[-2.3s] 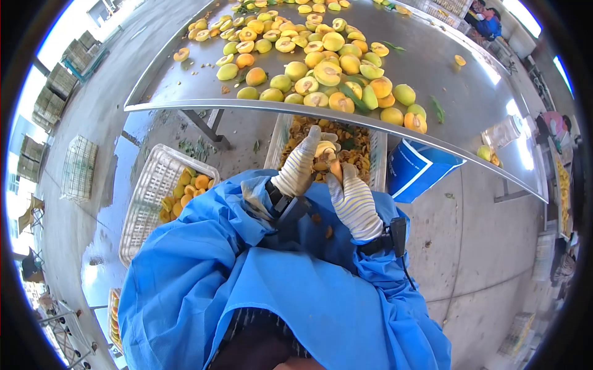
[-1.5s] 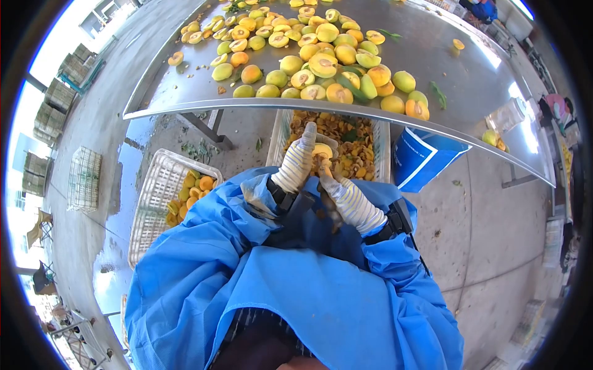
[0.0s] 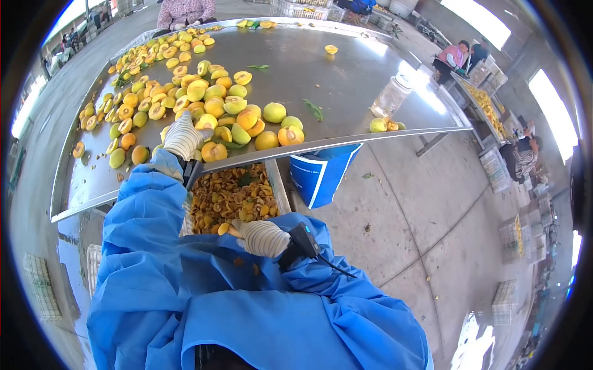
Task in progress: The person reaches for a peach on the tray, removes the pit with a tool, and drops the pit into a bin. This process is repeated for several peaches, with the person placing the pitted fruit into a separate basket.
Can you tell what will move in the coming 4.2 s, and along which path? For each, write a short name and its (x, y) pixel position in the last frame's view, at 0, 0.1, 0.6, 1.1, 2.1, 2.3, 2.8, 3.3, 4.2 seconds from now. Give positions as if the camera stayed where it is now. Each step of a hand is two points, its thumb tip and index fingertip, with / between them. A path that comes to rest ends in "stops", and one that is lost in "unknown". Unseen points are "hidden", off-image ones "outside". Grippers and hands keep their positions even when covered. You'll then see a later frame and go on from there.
pitting tool with orange handle: (233, 231) (232, 233) hidden hidden (233, 221) (238, 191) (222, 197) (216, 216) (212, 216)
greenish peach half: hidden hidden (349, 116) (315, 79) stops
orange-yellow peach half: (291, 136) (291, 136) (295, 135) (324, 125) (288, 85) stops
yellow peach half: hidden hidden hidden hidden hidden (186, 187) (205, 209) (204, 211) (192, 211)
left hand: (211, 130)/(190, 118) (211, 127)/(191, 111) (295, 130)/(285, 114) (328, 127)/(316, 107) (200, 110)/(197, 103) (179, 188)/(175, 167) (185, 205)/(206, 192) (187, 197)/(199, 191) (176, 203)/(187, 191)
right hand: (236, 240)/(235, 225) (236, 243)/(235, 226) (240, 245)/(237, 232) (237, 248)/(235, 237) (233, 233)/(236, 219) (233, 199)/(233, 199) (214, 207)/(216, 198) (212, 227)/(224, 218) (208, 229)/(217, 221)

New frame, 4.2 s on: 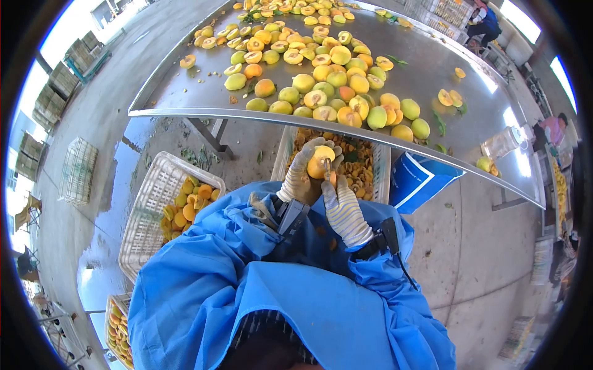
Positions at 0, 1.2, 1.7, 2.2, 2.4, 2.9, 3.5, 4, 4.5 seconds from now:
pitting tool with orange handle: (331, 175) (326, 179) (321, 179) (328, 186) (329, 186) (331, 186) (333, 187) (336, 195) (342, 199)
yellow peach half: (321, 162) (320, 167) (320, 164) (328, 170) (332, 168) (332, 166) (333, 170) (337, 175) (335, 169)
left hand: (310, 146)/(322, 140) (312, 143)/(321, 150) (315, 148)/(319, 151) (326, 151)/(332, 157) (334, 156)/(336, 156) (337, 159)/(340, 157) (323, 152)/(339, 162) (334, 153)/(343, 163) (336, 170)/(344, 153)
right hand: (324, 186)/(331, 182) (319, 186)/(329, 180) (313, 190)/(319, 185) (322, 188)/(325, 195) (329, 187)/(328, 203) (332, 183)/(328, 198) (330, 188)/(331, 205) (339, 186)/(331, 205) (344, 184)/(331, 202)

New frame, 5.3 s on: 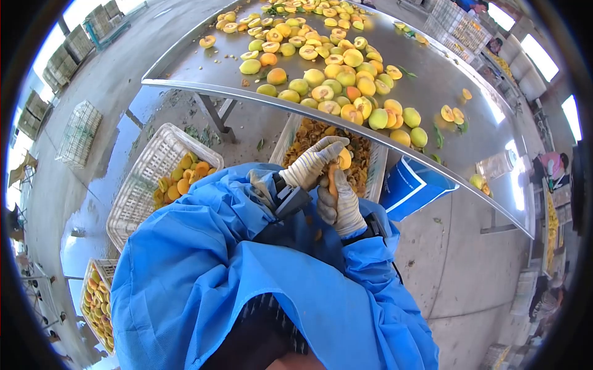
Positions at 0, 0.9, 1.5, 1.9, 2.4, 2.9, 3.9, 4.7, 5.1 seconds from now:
pitting tool with orange handle: (333, 178) (351, 168) (339, 169) (339, 166) (333, 171) (328, 175) (329, 180) (336, 172) (332, 177)
yellow peach half: (342, 158) (219, 128) hidden hidden hidden hidden hidden hidden hidden
yellow-green peach half: (309, 104) (309, 104) (308, 99) (306, 95) (329, 158) (329, 160) (324, 169) (338, 161) (325, 167)
left hand: (339, 145)/(346, 142) (230, 137)/(230, 124) (305, 95)/(302, 81) (294, 82)/(311, 83) (326, 137)/(335, 139) (329, 141)/(335, 153) (334, 147)/(337, 162) (346, 141)/(347, 154) (337, 148)/(338, 161)
right hand: (343, 169)/(324, 185) (346, 174)/(344, 176) (335, 175)/(336, 178) (333, 174)/(334, 180) (327, 180)/(338, 178) (320, 182)/(323, 178) (326, 183)/(324, 195) (338, 174)/(327, 187) (333, 177)/(325, 193)

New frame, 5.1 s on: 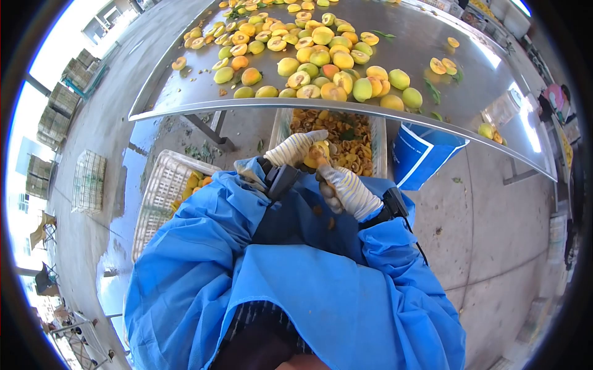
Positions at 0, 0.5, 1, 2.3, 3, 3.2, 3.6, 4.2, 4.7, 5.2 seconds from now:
pitting tool with orange handle: (322, 163) (329, 159) (332, 162) (350, 147) (374, 79) (374, 81) (369, 80) (364, 76) (333, 91) (311, 154)
yellow-green peach half: (318, 154) (331, 145) (329, 136) hidden hidden hidden hidden hidden hidden hidden
bunch of peach halves: (258, 36) (258, 36) (258, 36) (258, 36) (252, 30) (268, 37) (277, 59) (291, 55) (278, 61) (278, 61)
large orange peach half: hidden hidden hidden hidden hidden hidden hidden hidden (276, 84) (292, 141)
left hand: (325, 131)/(330, 144) (332, 126)/(340, 140) (330, 115)/(336, 130) (191, 110)/(184, 98) (239, 28)/(229, 27) (260, 33)/(258, 28) (265, 28)/(272, 25) (289, 41)/(285, 31) (274, 76)/(283, 72) (275, 123)/(289, 118)
right hand: (322, 163)/(320, 181) (324, 163)/(324, 176) (340, 151)/(329, 170) (348, 155)/(355, 139) (365, 87)/(372, 81) (364, 90)/(372, 81) (361, 89)/(370, 77) (357, 84)/(367, 74) (328, 103)/(334, 94) (307, 165)/(322, 158)

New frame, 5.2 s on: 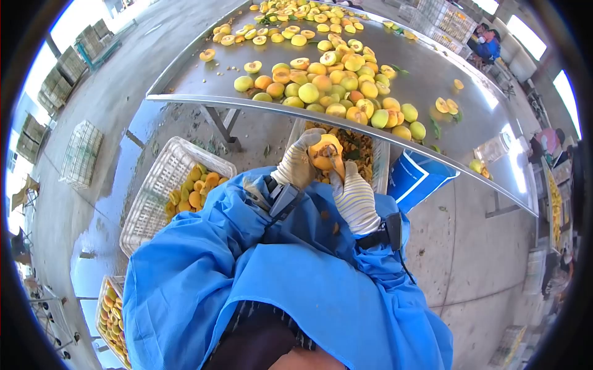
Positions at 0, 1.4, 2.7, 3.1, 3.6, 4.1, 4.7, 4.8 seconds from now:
golden peach half: hidden hidden hidden (280, 62) (335, 145) (333, 150) (335, 154) (334, 157)
left hand: (315, 132)/(325, 130) (312, 129)/(322, 135) (284, 72)/(270, 69) (285, 62)/(277, 52) (324, 123)/(338, 128) (326, 125)/(341, 143) (335, 128)/(343, 145) (336, 132)/(342, 147)
right hand: (333, 173)/(345, 169) (352, 158)/(336, 171) (344, 169)/(347, 175) (343, 166)/(345, 171) (337, 171)/(347, 172) (330, 175)/(328, 179) (340, 169)/(330, 184) (336, 172)/(328, 187)

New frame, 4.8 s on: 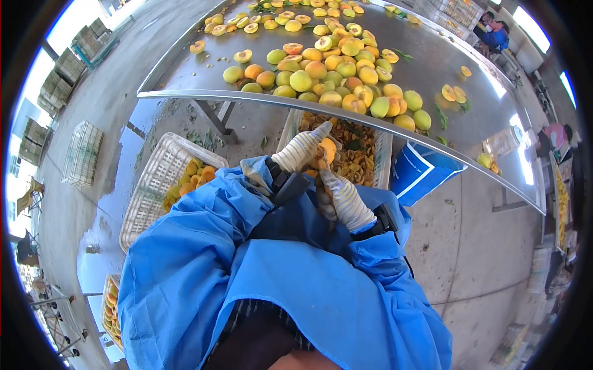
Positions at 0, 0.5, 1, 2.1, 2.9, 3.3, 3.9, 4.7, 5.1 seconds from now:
pitting tool with orange handle: (323, 168) (323, 173) (327, 167) (348, 156) (332, 159) (334, 158) (327, 165) (330, 164) (326, 169)
yellow peach half: hidden hidden hidden (293, 67) (318, 146) (324, 147) (319, 155) (324, 152) (325, 150)
left hand: (328, 123)/(336, 140) (325, 123)/(335, 147) (328, 121)/(341, 143) (290, 70)/(300, 54) (303, 120)/(325, 130) (313, 133)/(326, 132) (312, 123)/(326, 141) (322, 135)/(327, 145) (321, 136)/(329, 143)
right hand: (327, 169)/(318, 184) (333, 165)/(322, 183) (341, 162)/(327, 178) (342, 164)/(345, 171) (327, 171)/(337, 172) (330, 171)/(336, 172) (324, 175)/(337, 174) (327, 172)/(330, 175) (327, 171)/(319, 185)

